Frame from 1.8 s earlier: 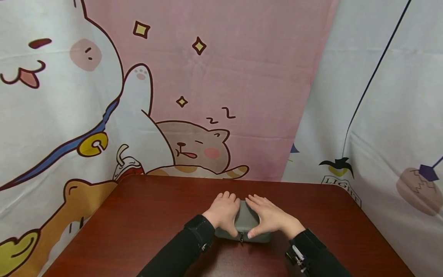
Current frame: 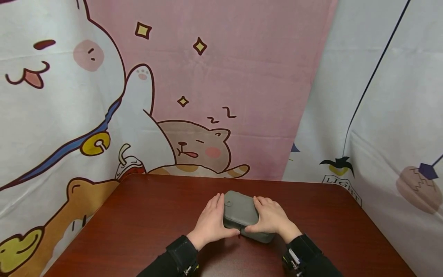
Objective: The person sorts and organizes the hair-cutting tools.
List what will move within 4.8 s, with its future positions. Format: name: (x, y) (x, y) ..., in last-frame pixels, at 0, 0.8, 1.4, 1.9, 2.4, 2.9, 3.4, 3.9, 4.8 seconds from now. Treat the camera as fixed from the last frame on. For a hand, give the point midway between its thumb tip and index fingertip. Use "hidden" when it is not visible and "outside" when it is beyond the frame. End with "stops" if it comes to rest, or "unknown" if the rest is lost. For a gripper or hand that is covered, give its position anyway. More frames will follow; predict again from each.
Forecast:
left hand: (233, 213) (236, 222) (240, 226) (239, 226) (239, 226) (236, 224) (234, 221) stops

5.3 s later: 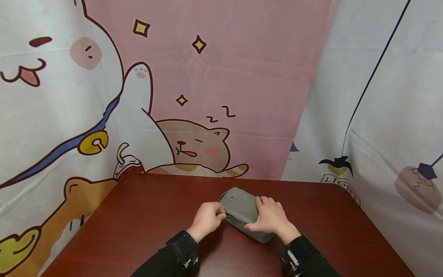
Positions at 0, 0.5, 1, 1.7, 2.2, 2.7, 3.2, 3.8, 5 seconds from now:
left hand: (226, 218) (217, 218) (215, 220) stops
right hand: (253, 213) (254, 215) (256, 216) (256, 218) (255, 218) (239, 214) (235, 216) stops

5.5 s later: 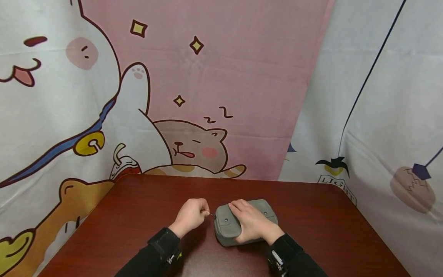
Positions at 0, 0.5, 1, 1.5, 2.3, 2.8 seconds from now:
left hand: (209, 215) (210, 212) (214, 209) (216, 206) (215, 199) (211, 203)

